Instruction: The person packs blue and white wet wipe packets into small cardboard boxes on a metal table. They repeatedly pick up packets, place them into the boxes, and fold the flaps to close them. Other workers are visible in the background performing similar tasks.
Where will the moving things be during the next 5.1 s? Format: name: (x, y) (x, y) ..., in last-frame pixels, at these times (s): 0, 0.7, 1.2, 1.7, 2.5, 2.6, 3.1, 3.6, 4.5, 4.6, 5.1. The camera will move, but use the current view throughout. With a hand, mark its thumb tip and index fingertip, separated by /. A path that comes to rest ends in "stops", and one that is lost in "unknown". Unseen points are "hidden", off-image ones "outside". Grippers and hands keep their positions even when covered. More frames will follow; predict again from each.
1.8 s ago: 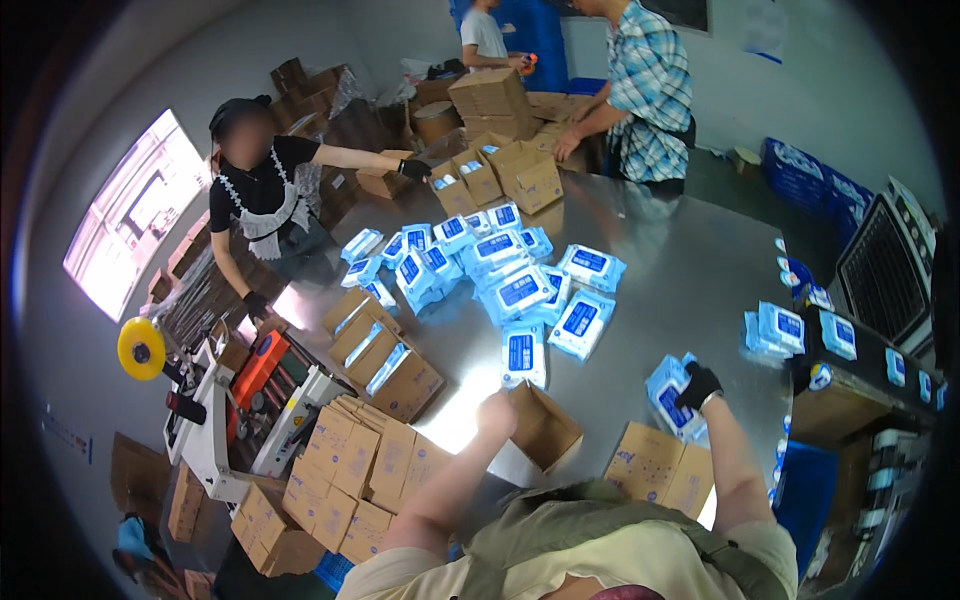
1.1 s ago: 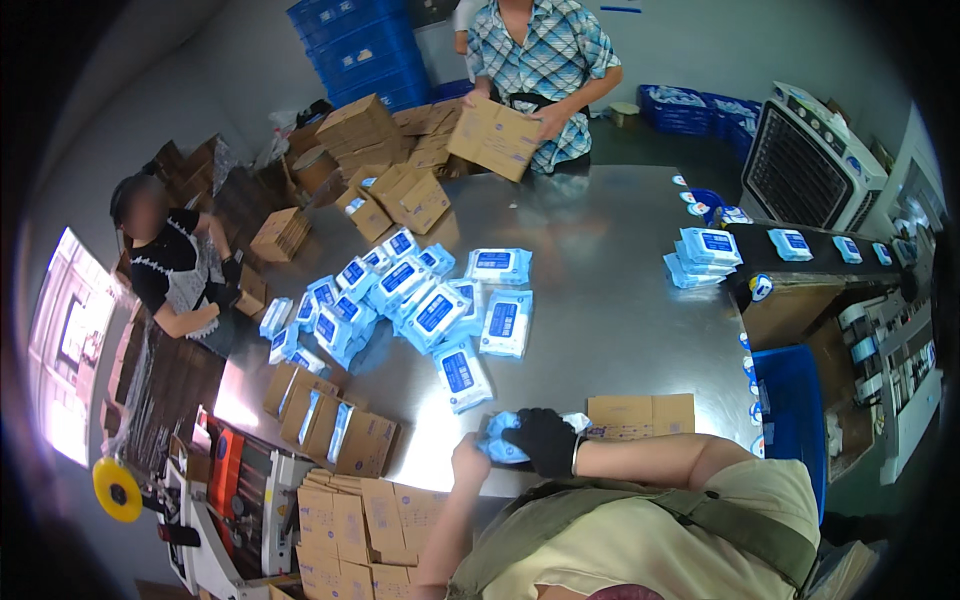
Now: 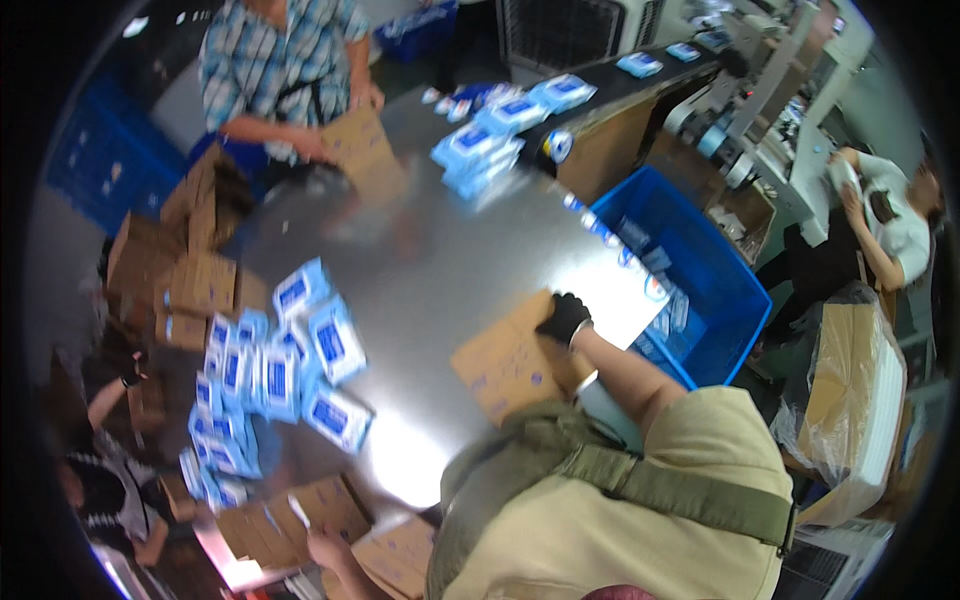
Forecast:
small cardboard box: (518, 360) (556, 348) (435, 453) (422, 447) (413, 459) (410, 456) (390, 457) (388, 486) (407, 483) (406, 481) (404, 473)
blue and white wipe packet: (336, 339) (336, 339) (336, 339) (336, 339) (336, 339) (333, 344) (335, 369) (363, 390) (405, 369) (403, 370) (388, 419)
blue and white wipe packet: (338, 417) (338, 417) (338, 417) (338, 417) (338, 417) (338, 417) (338, 417) (359, 414) (411, 396) (410, 399) (395, 436)
left hand: (327, 524)/(318, 528) (449, 336)/(461, 337) (419, 460)/(411, 448) (451, 457)/(421, 432) (414, 441)/(410, 437) (415, 442)/(410, 438) (420, 440)/(412, 434) (406, 463)/(406, 458) (388, 472)/(391, 482) (385, 477)/(387, 485) (388, 458)/(382, 460)
right hand: (540, 329)/(556, 300) (535, 280)/(546, 278) (422, 426)/(399, 376) (455, 455)/(422, 419) (385, 351)/(359, 352) (366, 332)/(344, 343) (339, 383)/(309, 356) (373, 403)/(332, 383) (415, 379)/(386, 339) (414, 397)/(388, 363) (397, 432)/(386, 404)

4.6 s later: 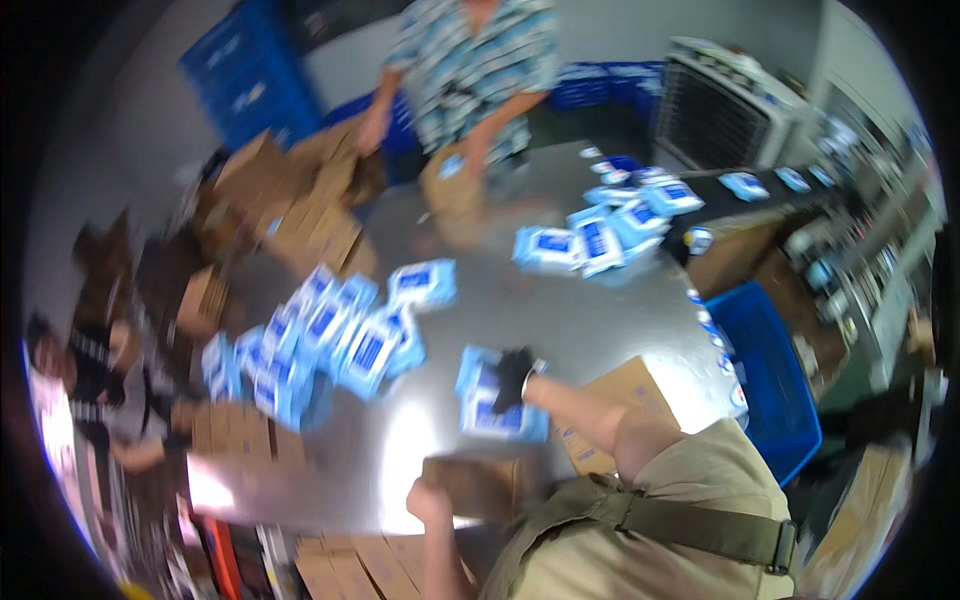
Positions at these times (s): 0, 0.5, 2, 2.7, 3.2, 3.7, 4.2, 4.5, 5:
small cardboard box: (473, 487) (463, 470) (339, 479) (276, 445) stops
small cardboard box: (615, 408) (615, 408) (615, 408) (609, 416) (593, 378) (532, 455) (520, 421) (547, 415) (530, 445)
blue and white wipe packet: (502, 387) (468, 424) (342, 472) hidden hidden hidden hidden hidden hidden
blue and white wipe packet: (501, 415) (475, 443) (325, 473) hidden hidden hidden hidden hidden hidden
left hand: (437, 477)/(433, 486) (453, 461)/(443, 460) (355, 491)/(351, 498) (574, 411)/(569, 412) (500, 387)/(514, 376) (493, 475)/(502, 454) (537, 458)/(522, 421) (506, 433)/(515, 434) (487, 429)/(485, 428)
right hand: (502, 415)/(489, 375) (475, 441)/(474, 411) (578, 406)/(566, 380) (645, 387)/(660, 391) (629, 335)/(623, 337) (545, 444)/(545, 402) (563, 456)/(549, 412) (568, 411)/(570, 378) (589, 254)/(612, 223)

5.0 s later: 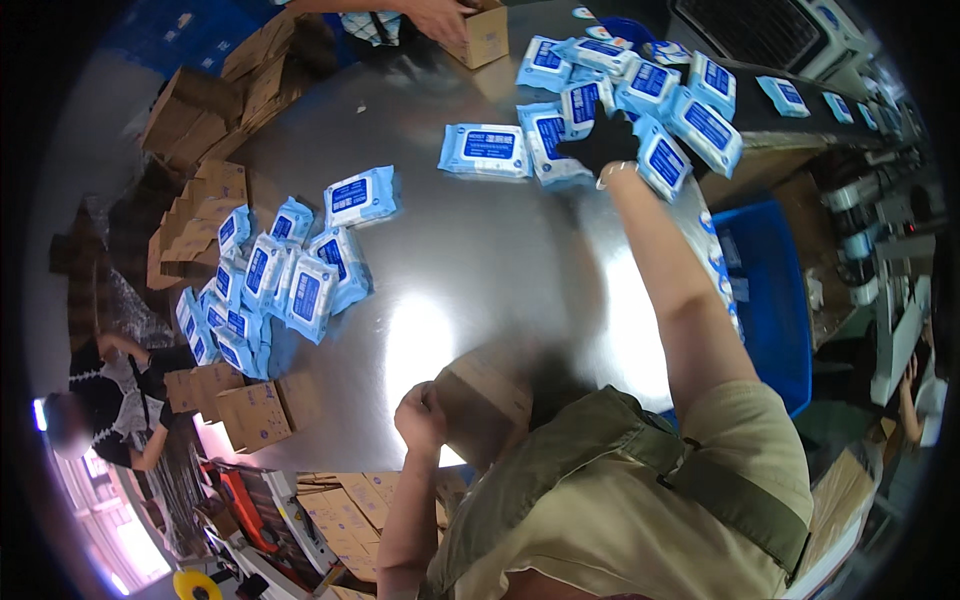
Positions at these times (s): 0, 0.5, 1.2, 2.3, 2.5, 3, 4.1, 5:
small cardboard box: (480, 408) (484, 409) (431, 432) (428, 453) (431, 457) (409, 446) hidden hidden
pair of blue wet wipe packets: (569, 127) (511, 203) (524, 254) (413, 417) (433, 423) (448, 393) hidden hidden
stack of flattened cardboard boxes: (403, 572) (403, 572) (403, 572) (403, 572) (403, 572) (403, 572) (439, 536) (434, 556)
left hand: (432, 391)/(432, 386) (430, 398)/(429, 396) (395, 420)/(394, 415) (397, 404)/(398, 400) (406, 402)/(406, 400) (402, 402)/(383, 390) (468, 560)/(474, 546) (475, 533)/(485, 510)
right hand: (557, 157)/(591, 114) (533, 214)/(534, 160) (525, 271)/(511, 218) (426, 442)/(399, 395) (444, 448)/(420, 403) (472, 419)/(470, 385) (444, 491)/(405, 492) (449, 526)/(412, 511)

